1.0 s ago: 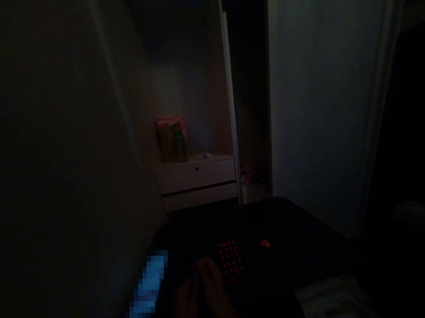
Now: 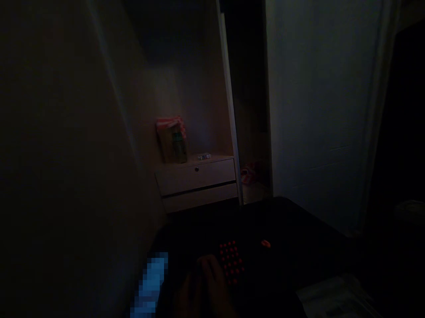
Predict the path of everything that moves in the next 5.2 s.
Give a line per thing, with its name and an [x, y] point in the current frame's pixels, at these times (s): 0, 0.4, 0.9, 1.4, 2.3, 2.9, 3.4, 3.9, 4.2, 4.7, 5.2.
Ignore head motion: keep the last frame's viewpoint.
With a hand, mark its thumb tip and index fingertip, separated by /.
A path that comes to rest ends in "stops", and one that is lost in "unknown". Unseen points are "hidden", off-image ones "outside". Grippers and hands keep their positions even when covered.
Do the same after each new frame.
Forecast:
left hand: [197, 278]/[194, 272] [195, 281]/[195, 276] [194, 278]/[193, 273] [194, 278]/[194, 275] [191, 278]/[192, 274] [192, 272]/[190, 268] [187, 273]/[189, 264] [188, 275]/[191, 267] [190, 277]/[192, 272] [191, 272]/[190, 262] [188, 277]/[189, 267]
right hand: [204, 261]/[198, 263] [206, 263]/[201, 262] [204, 260]/[199, 262] [205, 262]/[200, 265] [203, 261]/[201, 264] [202, 263]/[199, 265] [197, 266]/[194, 271] [194, 274]/[193, 273] [193, 275]/[193, 270] [197, 271]/[192, 272] [196, 273]/[193, 274]

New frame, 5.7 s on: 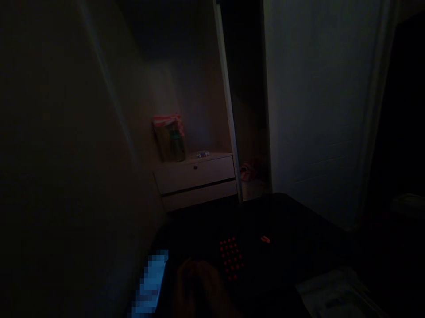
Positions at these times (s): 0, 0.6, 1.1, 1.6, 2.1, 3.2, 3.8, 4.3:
left hand: [190, 277]/[188, 262] [187, 276]/[188, 267] [189, 280]/[194, 273] [188, 278]/[186, 262] [193, 278]/[191, 266] [191, 275]/[187, 268] stops
right hand: [197, 265]/[189, 276] [197, 268]/[194, 265] [194, 273]/[190, 268] [193, 278]/[188, 275] [196, 270]/[191, 266] [198, 265]/[194, 262] [196, 270]/[191, 263] [203, 261]/[198, 260]

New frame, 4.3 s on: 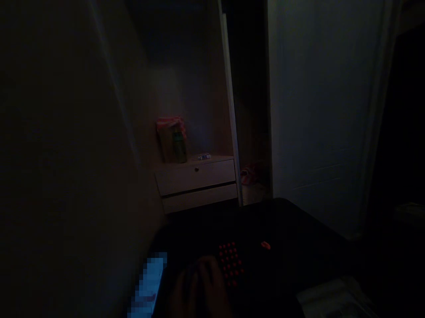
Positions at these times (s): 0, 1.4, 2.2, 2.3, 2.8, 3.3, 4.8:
left hand: [192, 277]/[185, 271] [191, 280]/[190, 276] [189, 278]/[189, 276] [189, 277]/[189, 275] [188, 281]/[188, 276] [191, 280]/[192, 276] [190, 277]/[191, 273]
right hand: [202, 266]/[197, 265] [198, 269]/[194, 268] [196, 275]/[190, 272] [196, 276]/[190, 272] [200, 270]/[195, 267] stops

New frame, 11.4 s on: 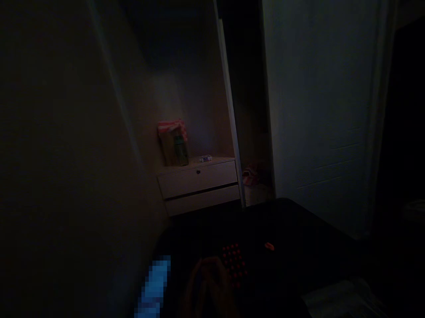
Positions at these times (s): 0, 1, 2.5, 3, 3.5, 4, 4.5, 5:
left hand: [201, 280]/[200, 263] [196, 282]/[194, 274] [194, 284]/[190, 279] [192, 280]/[187, 275] [192, 282]/[189, 275] [190, 288]/[187, 280] [191, 280]/[187, 276] [192, 280]/[190, 275]
right hand: [203, 265]/[203, 265] [202, 275]/[195, 271] [201, 276]/[202, 270] [206, 271]/[204, 273] [202, 274]/[200, 268] [199, 279]/[203, 269] stops

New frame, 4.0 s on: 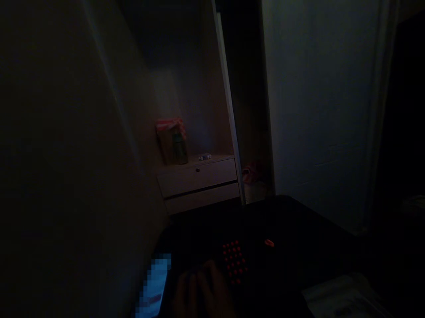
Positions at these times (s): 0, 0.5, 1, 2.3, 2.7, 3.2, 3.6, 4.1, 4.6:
right hand: [199, 276]/[203, 266] [202, 276]/[201, 267] [200, 277]/[202, 268] [197, 278]/[199, 271] [200, 278]/[199, 271] [198, 277]/[202, 267] [201, 274]/[194, 267] [198, 275]/[193, 272] [201, 274]/[195, 267]

